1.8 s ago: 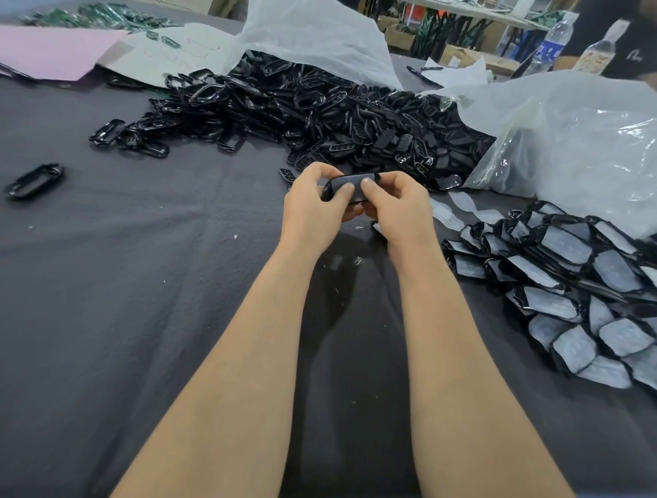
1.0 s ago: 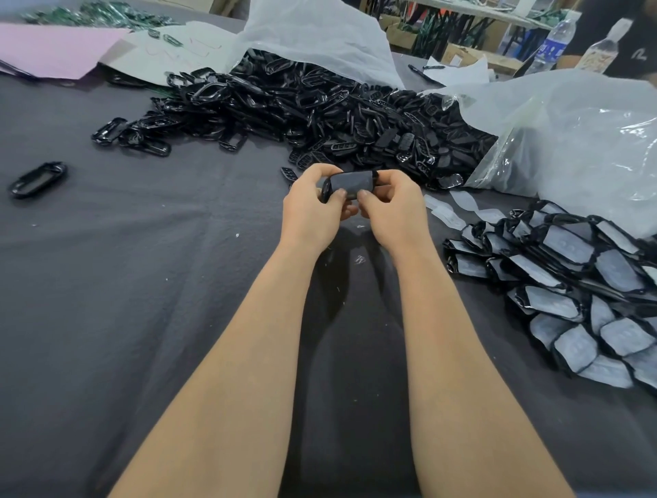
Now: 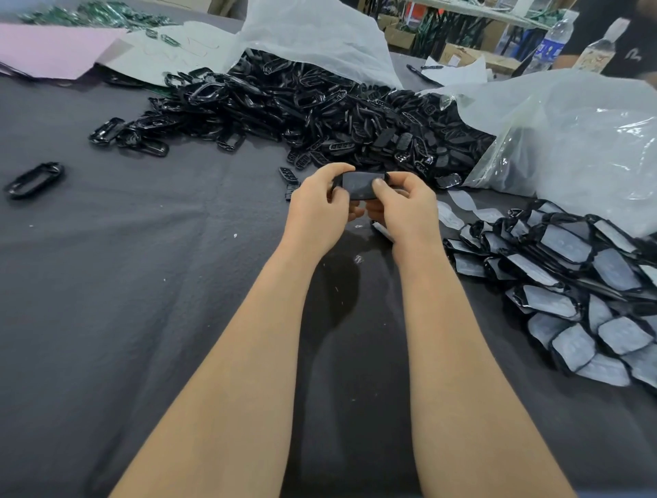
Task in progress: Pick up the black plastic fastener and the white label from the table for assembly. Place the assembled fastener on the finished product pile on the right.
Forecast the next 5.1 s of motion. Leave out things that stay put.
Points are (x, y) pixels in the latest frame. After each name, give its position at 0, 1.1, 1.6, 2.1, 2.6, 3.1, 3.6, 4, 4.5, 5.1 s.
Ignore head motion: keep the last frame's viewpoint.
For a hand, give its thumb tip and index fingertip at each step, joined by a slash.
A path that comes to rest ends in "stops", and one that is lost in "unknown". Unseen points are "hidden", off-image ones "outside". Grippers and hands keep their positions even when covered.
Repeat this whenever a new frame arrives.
black fastener with white label: (360, 185) (351, 191) (350, 184) (352, 183) (465, 171) (554, 236) (564, 247) stops
left hand: (339, 187)/(354, 169) (330, 183)/(341, 181) (337, 189)/(339, 169) (336, 188)/(339, 166) (443, 172)/(453, 153) (541, 227)/(532, 211) (448, 173)/(447, 158) (259, 162)/(262, 148) (253, 145)/(252, 134) (262, 136)/(261, 124)
right hand: (376, 183)/(374, 181) (362, 188)/(360, 179) (357, 190)/(359, 182) (363, 191)/(366, 181) (492, 173)/(493, 159) (597, 244)/(609, 234) (479, 190)/(478, 180) (286, 178)/(303, 173) (270, 160)/(277, 157) (318, 139)/(321, 129)

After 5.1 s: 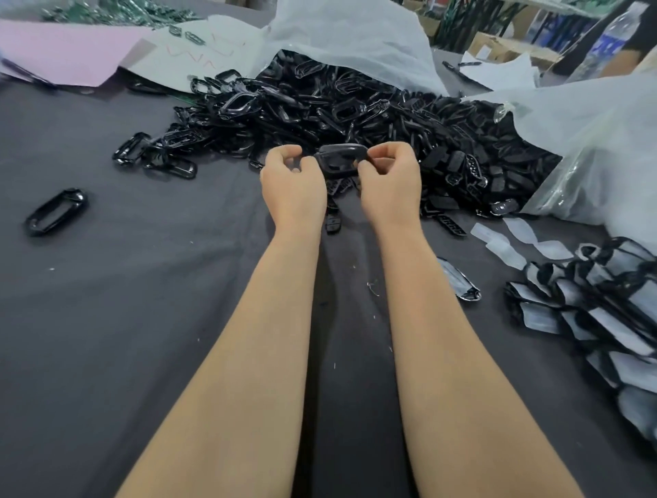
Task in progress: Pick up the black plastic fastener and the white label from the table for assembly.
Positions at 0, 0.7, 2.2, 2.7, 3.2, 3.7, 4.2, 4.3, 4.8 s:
black oval fastener frame: (340, 160) (391, 218) (355, 197) (352, 196) (356, 197) (365, 198) (391, 211) (399, 213) (403, 214)
left hand: (302, 159)/(301, 146) (359, 202)/(358, 211) (332, 204)/(335, 194) (331, 210)/(333, 190) (336, 207)/(338, 188) (334, 208)/(346, 187) (382, 202)/(386, 193) (390, 208)/(394, 198) (394, 213)/(390, 201)
right hand: (364, 163)/(369, 153) (421, 224)/(424, 219) (439, 225)/(423, 209) (399, 223)/(398, 214) (396, 224)/(392, 200) (419, 209)/(408, 202) (417, 215)/(420, 215) (412, 215)/(416, 213) (423, 214)/(430, 206)

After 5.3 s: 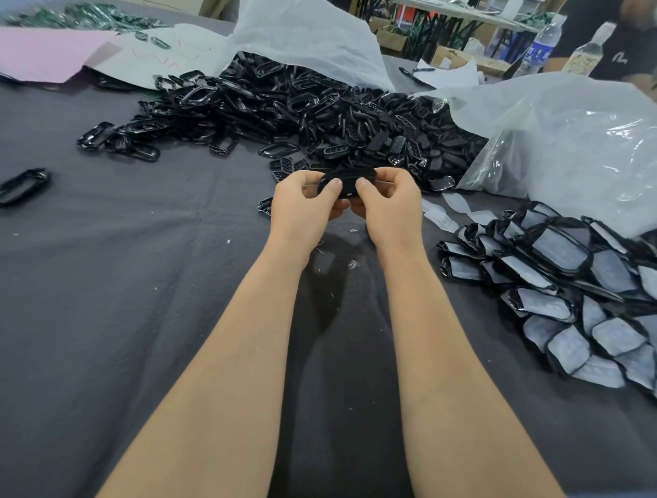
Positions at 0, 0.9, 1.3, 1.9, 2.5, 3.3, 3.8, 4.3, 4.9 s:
black oval fastener frame: (347, 183) (346, 183) (339, 186) (334, 185) (331, 177) (329, 175) (345, 177) (350, 180) (346, 183)
small black plastic insert: (348, 186) (348, 186) (343, 187) (338, 186) (335, 178) (334, 175) hidden hidden hidden
translucent white label: hidden hidden hidden (433, 212) (384, 176) (367, 166) (348, 181) (355, 181) (347, 183)
left hand: (333, 179)/(333, 175) (333, 182)/(335, 180) (327, 182)/(327, 178) (323, 180)/(324, 177) (316, 178)/(313, 170) (312, 177)/(309, 163) (332, 180)/(332, 166) (340, 183)/(344, 170) (334, 181)/(335, 177)
right hand: (360, 180)/(369, 173) (359, 180)/(363, 178) (390, 175)/(386, 189) (410, 221)/(419, 221) (379, 179)/(383, 170) (369, 182)/(380, 174) (365, 174)/(363, 174) (373, 174)/(376, 176) (361, 177)/(370, 172)

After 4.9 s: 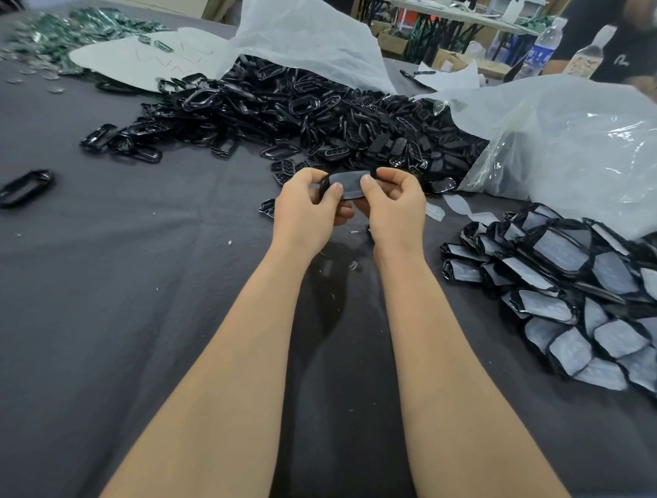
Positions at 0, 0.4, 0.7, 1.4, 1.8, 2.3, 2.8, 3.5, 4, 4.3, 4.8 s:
black oval fastener frame: (348, 185) (344, 182) (342, 183) (328, 187) (332, 190) (335, 192) (337, 191) (343, 187) (342, 187) (342, 188) (459, 173)
translucent white label: (349, 185) (345, 181) (343, 182) (331, 186) (334, 190) (337, 193) (341, 191) (345, 186) (345, 187) (344, 188) (460, 174)
left hand: (336, 182)/(337, 178) (338, 184)/(330, 172) (326, 184)/(323, 165) (328, 180)/(333, 173) (332, 181)/(341, 176) (329, 184)/(343, 176) (332, 183)/(344, 175) (325, 187)/(325, 182) (334, 190)/(328, 179) (325, 192)/(326, 181) (429, 175)/(440, 166)
right hand: (363, 179)/(373, 174) (353, 180)/(360, 180) (352, 189)/(356, 180) (337, 193)/(340, 189) (344, 183)/(348, 182) (341, 182)/(352, 180) (357, 180)/(356, 180) (348, 190)/(362, 181) (357, 191)/(367, 181) (350, 199)/(362, 185) (484, 168)/(483, 168)

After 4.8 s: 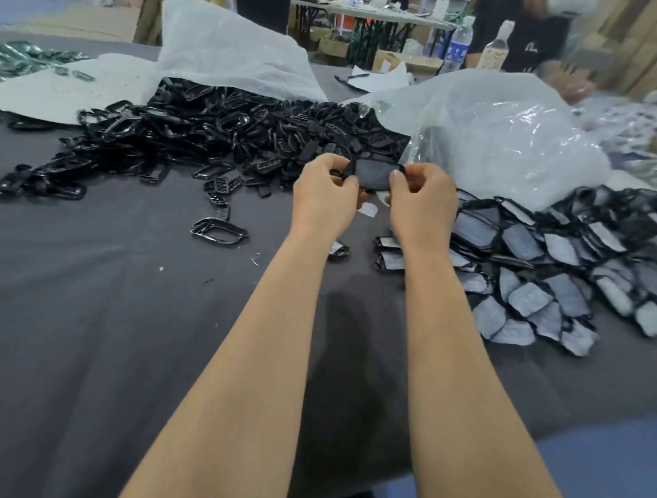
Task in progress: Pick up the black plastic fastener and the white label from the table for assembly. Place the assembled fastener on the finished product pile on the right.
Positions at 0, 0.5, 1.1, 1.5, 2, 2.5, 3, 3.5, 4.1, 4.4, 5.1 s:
black oval fastener frame: (374, 174) (477, 218) (476, 224) stops
translucent white label: (375, 174) (477, 218) stops
black oval fastener frame: (219, 232) (219, 232) (219, 232) (224, 229) (189, 181) (218, 171) (216, 185) (263, 193) (282, 192) (279, 198) (269, 201)
small black plastic insert: hidden hidden hidden hidden (221, 214) (221, 214) (228, 218) (271, 193) (264, 195) (263, 202) (257, 204)
left hand: (350, 178)/(356, 169) (457, 203)/(444, 201) (341, 159)/(348, 159) (190, 181)/(192, 185) (148, 174)/(151, 170) (188, 186)/(182, 170) (190, 205)/(188, 185) (235, 193)/(241, 179) (256, 190)/(256, 179) (258, 199)/(258, 185) (249, 201)/(250, 191)
right hand: (397, 166)/(398, 165) (499, 215)/(508, 210) (370, 186)/(369, 179) (224, 223)/(226, 220) (218, 197)/(242, 198) (269, 211)/(265, 207) (245, 215)/(246, 216) (290, 188)/(284, 179) (285, 188)/(296, 178) (282, 195)/(289, 191) (323, 187)/(336, 201)

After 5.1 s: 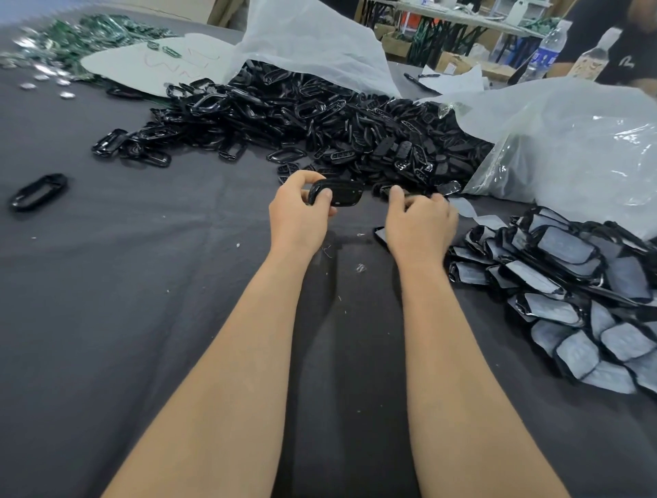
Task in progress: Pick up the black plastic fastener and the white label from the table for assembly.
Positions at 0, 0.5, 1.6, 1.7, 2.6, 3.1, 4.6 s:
black oval fastener frame: (335, 193) (332, 195) (346, 185) (347, 185) (353, 189) (351, 192) (346, 190)
translucent white label: (436, 206) (437, 201) (351, 185) (352, 186) (353, 188) (352, 190) (347, 188)
left hand: (322, 190)/(326, 180) (320, 191)/(325, 181) (336, 188)/(338, 172) (339, 188)/(341, 173) (346, 186)/(342, 176) (339, 190)/(337, 176) (340, 192)/(334, 170)
right hand: (398, 185)/(404, 202) (409, 194)/(442, 208) (364, 180)/(366, 181) (364, 182)/(364, 182) (366, 184)/(374, 177) (369, 187)/(373, 183) (354, 193)/(367, 183)

